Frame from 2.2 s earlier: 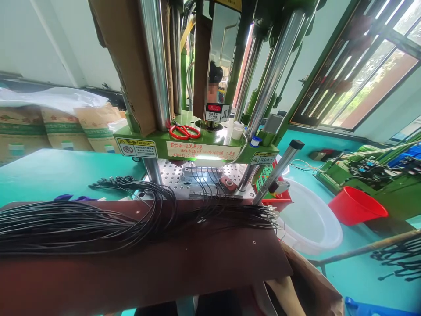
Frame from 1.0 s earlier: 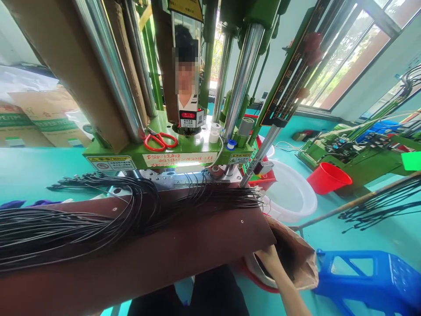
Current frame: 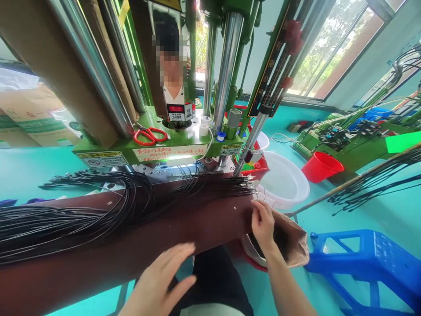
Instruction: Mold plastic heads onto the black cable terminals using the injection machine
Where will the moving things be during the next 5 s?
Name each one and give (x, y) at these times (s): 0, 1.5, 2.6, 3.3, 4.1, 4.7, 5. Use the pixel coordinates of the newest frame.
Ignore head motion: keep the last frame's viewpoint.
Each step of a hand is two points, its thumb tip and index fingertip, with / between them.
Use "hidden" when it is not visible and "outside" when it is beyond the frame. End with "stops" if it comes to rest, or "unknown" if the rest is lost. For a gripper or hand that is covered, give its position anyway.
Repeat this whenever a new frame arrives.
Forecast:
black cable bunch with bare metal terminals: hidden (231, 199) (224, 194) (220, 219) (219, 218) (204, 202) (203, 204)
left hand: (199, 263)/(204, 238) (226, 214)/(218, 222) (214, 205)/(214, 215) (202, 234)/(202, 240) (231, 213)/(229, 222) (215, 196)/(214, 205) (214, 195)/(209, 202)
right hand: (259, 210)/(253, 203) (237, 219)/(233, 205) (257, 201)/(248, 202) (228, 203)/(218, 210) (220, 205)/(205, 195) (215, 179)/(209, 170) (218, 178)/(212, 174)

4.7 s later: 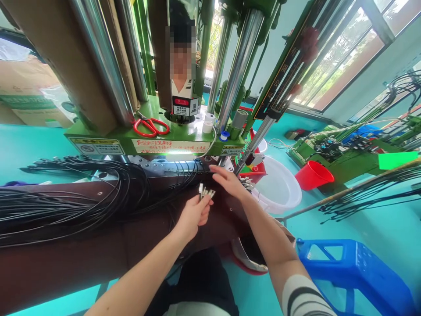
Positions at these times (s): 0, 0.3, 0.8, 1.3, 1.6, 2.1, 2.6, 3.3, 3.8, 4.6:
black cable bunch with bare metal terminals: (201, 202) (200, 203) (211, 207) (218, 210) (218, 210) (217, 210) (215, 209) (214, 209) (212, 209) (202, 211)
metal terminal holder bar: hidden (211, 168) (220, 186) (227, 188) (226, 186) (225, 186) (226, 189) (220, 188) stops
left hand: (214, 196)/(211, 205) (212, 195)/(206, 201) (225, 207)/(218, 208) (229, 212)/(225, 212) (228, 212)/(225, 212) (228, 213)/(224, 211) (225, 208)/(219, 211) (224, 208)/(219, 213) (222, 203)/(215, 210) (204, 191)/(206, 201)
right hand: (214, 179)/(208, 169) (217, 177)/(210, 173) (231, 203)/(229, 205) (235, 203)/(227, 201) (236, 204)/(228, 200) (233, 206)/(227, 199) (236, 205)/(229, 198) (231, 209)/(225, 199) stops

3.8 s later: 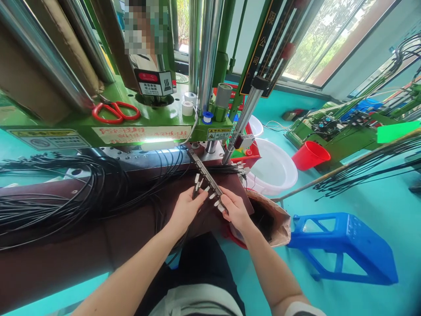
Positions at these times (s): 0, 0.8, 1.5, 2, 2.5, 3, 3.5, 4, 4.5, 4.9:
black cable bunch with bare metal terminals: (199, 197) (188, 200) (195, 202) (194, 202) (192, 204) (191, 206) (191, 206) (189, 206) (187, 208) (186, 211)
metal terminal holder bar: (207, 176) (209, 178) (206, 178) (203, 178) (203, 179) (202, 179) (200, 180) (201, 181) (198, 183) (197, 183)
left hand: (209, 190)/(203, 198) (188, 180)/(192, 189) (200, 185)/(199, 195) (199, 184)/(196, 194) (193, 181)/(186, 189) (194, 180)/(188, 187) (194, 178)/(189, 186) (185, 179)/(182, 190) stops
right hand: (221, 194)/(215, 187) (221, 194)/(215, 187) (222, 196)/(214, 188) (219, 198)/(212, 189) (220, 197)/(213, 190) (219, 198)/(212, 189) (216, 199)/(211, 190) (218, 196)/(212, 191) (216, 199)/(209, 191) (215, 201)/(207, 191)

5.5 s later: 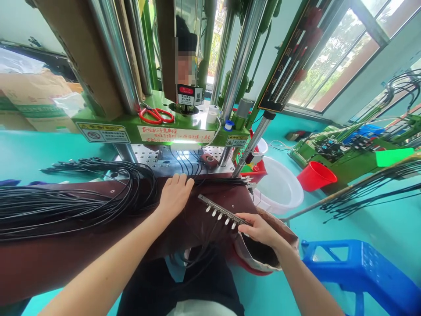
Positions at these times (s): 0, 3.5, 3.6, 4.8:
black cable bunch with bare metal terminals: (209, 233) (207, 216) stops
black cable bunch with molded heads: (189, 167) (189, 160) (192, 167) outside
metal terminal holder bar: (222, 211) (206, 197) stops
metal terminal holder bar: hidden hidden (186, 150) (193, 168)
left hand: (187, 187)/(190, 187) (197, 156)/(204, 157) (199, 162)/(203, 164) outside/(6, 149)

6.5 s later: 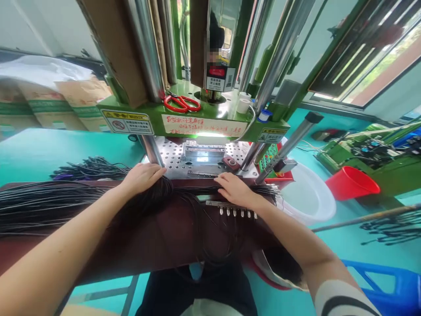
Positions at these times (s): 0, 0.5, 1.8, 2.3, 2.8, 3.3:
black cable bunch with bare metal terminals: (229, 228) (229, 228) (215, 170) stops
left hand: (165, 169)/(160, 175) (235, 269)/(225, 247) (217, 156)/(218, 159) (208, 148)/(211, 155) (194, 155)/(195, 153) (196, 151)/(197, 149)
right hand: (220, 191)/(217, 186) (266, 213)/(255, 209) unknown

